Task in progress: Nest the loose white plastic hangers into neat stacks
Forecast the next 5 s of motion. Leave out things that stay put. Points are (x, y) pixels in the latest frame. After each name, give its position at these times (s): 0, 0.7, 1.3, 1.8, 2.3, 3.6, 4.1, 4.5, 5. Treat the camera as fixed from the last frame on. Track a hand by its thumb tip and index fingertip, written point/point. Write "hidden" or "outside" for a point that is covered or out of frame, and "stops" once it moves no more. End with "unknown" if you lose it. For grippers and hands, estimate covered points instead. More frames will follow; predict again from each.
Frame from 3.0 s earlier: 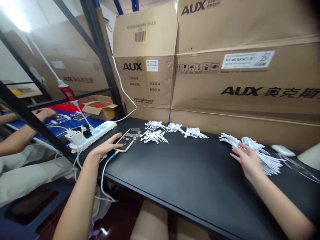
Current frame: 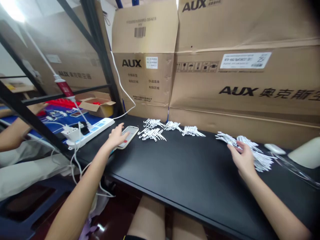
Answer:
pile of white plastic hangers: (192, 131) (192, 131) (191, 135) (180, 137) (185, 142) (185, 152) stops
white plastic hanger: hidden hidden hidden hidden hidden (187, 141) (203, 138) (199, 132) (186, 137)
right hand: (227, 144)/(235, 141) (210, 143)/(211, 135) (185, 134)/(186, 129) (179, 137)/(181, 129) (195, 143)/(193, 145) (193, 145)/(193, 146) (207, 143)/(209, 145) (206, 138)/(207, 138) (193, 143)/(194, 144)

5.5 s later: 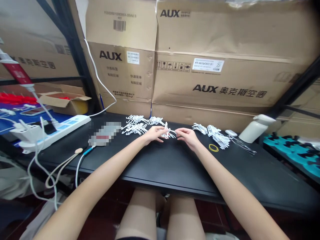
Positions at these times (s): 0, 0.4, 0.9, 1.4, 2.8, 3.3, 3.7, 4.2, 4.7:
left hand: (170, 129)/(170, 131) (168, 127)/(169, 130) (168, 125)/(169, 129) (165, 124)/(167, 126) (160, 121)/(162, 124) (168, 128)/(169, 131) (166, 128)/(167, 130) (170, 131)/(172, 134) (171, 131)/(171, 134)
right hand: (176, 132)/(175, 131) (175, 131)/(176, 129) (171, 133)/(173, 133) (168, 136)/(168, 137) (174, 136)/(174, 138) (174, 135)/(176, 136) (178, 138)/(179, 139) (177, 139)/(177, 139) (176, 139)/(176, 140)

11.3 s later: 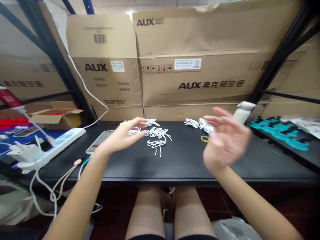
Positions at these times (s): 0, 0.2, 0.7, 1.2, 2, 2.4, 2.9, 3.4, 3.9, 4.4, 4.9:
small bunch of white hangers: (157, 145) (157, 145) (157, 145) (162, 139) (163, 137) (163, 137) (163, 137) (163, 137) (164, 137) (165, 136) (159, 131)
left hand: (147, 133)/(147, 124) (161, 139)/(160, 136) (161, 146)/(159, 145) (162, 139)/(163, 137) (163, 144)/(163, 141) (163, 143)/(163, 142) (164, 144)/(163, 139) (164, 143)/(163, 137) (164, 142)/(166, 138) (167, 138)/(169, 139) (161, 130)/(162, 129)

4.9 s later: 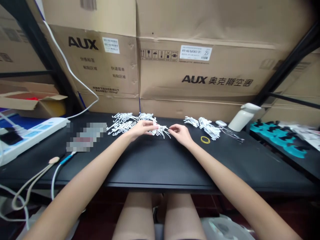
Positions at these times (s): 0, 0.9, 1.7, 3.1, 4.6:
white plastic hanger: hidden hidden (165, 133) (169, 120) (163, 127)
left hand: (159, 128)/(160, 127) (163, 137)/(163, 133) (162, 131)/(161, 128) (163, 127)/(164, 126) (164, 128)/(166, 126)
right hand: (168, 130)/(169, 130) (171, 132)/(171, 132) (171, 133)/(170, 136) (174, 123)/(172, 124) (168, 129)/(167, 130)

